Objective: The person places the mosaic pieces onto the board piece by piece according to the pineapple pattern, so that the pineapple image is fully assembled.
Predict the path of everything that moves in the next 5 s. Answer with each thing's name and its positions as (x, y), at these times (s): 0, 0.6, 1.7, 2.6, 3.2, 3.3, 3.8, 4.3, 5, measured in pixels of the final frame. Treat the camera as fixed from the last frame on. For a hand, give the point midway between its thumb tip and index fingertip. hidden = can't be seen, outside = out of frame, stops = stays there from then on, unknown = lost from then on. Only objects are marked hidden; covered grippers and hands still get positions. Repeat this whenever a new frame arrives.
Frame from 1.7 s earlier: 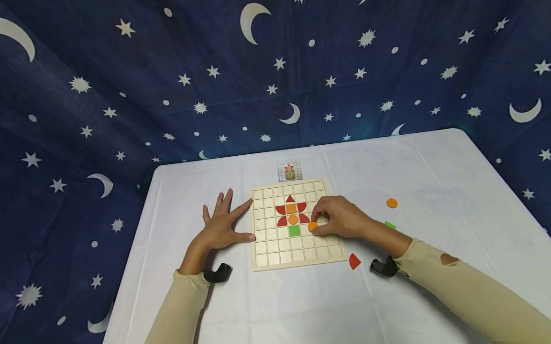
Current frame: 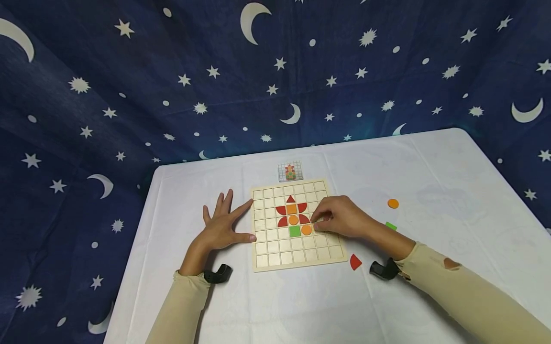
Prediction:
orange circle tile: (393, 204) (393, 204) (373, 203) (303, 219) (284, 231) stops
right hand: (316, 225) (391, 199) (376, 203) (304, 220) (284, 231) (284, 232) (285, 236) (294, 225) (367, 221)

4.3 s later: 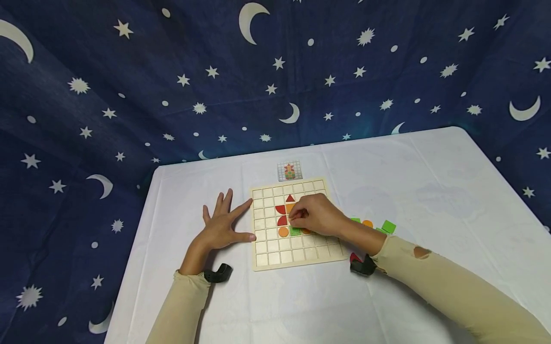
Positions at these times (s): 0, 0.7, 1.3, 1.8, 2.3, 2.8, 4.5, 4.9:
orange circle tile: (368, 224) (368, 224) (367, 225) (339, 223) (303, 242) (297, 243) stops
green square tile: (356, 221) (356, 221) (356, 221) (356, 221) (356, 221) (356, 221) (355, 223) (333, 226)
right hand: (294, 224) (366, 220) (369, 229) (342, 228) (307, 245) (300, 246) (357, 228) (335, 232)

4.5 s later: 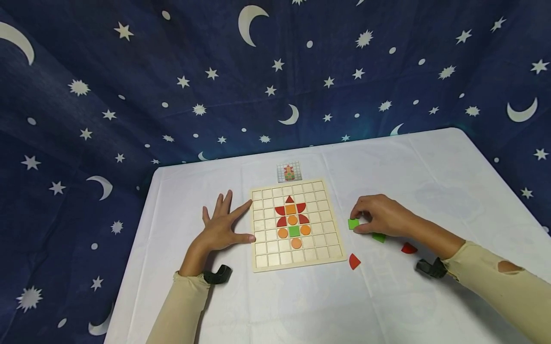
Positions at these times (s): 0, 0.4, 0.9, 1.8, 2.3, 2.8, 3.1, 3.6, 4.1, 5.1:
green square tile: (354, 224) (333, 227) (308, 241) stops
green square tile: (388, 227) (388, 227) (388, 227) (388, 227) (388, 227) (388, 227) (387, 227) (376, 216) (315, 227) (283, 245)
right hand: (356, 229) (334, 233) (310, 246) (312, 244) (325, 230) (380, 218) (387, 227) (377, 218) (319, 227) (289, 246)

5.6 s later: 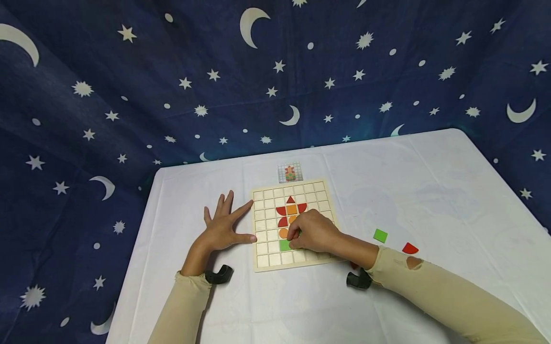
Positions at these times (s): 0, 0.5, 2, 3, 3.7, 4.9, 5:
green square tile: (381, 236) hidden (356, 229) (299, 256) stops
red quarter-circle tile: (355, 262) (355, 262) (355, 262) (355, 262) (355, 262) (350, 234) (347, 233)
right hand: (292, 246) (313, 231) (360, 232) (304, 255) (315, 251) (351, 241) (347, 239)

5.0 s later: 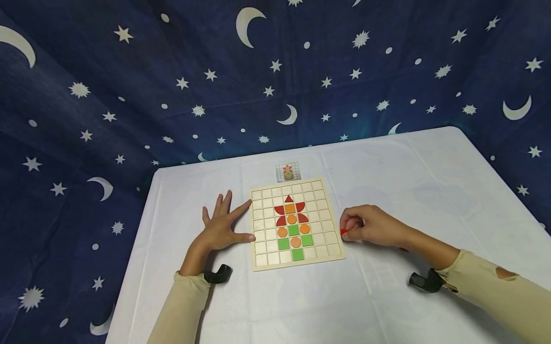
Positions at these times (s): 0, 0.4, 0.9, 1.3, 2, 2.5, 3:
red quarter-circle tile: (344, 231) (321, 244) (310, 252) stops
right hand: (344, 237) (322, 248) (310, 256) (312, 256) (388, 243) (406, 244) unknown

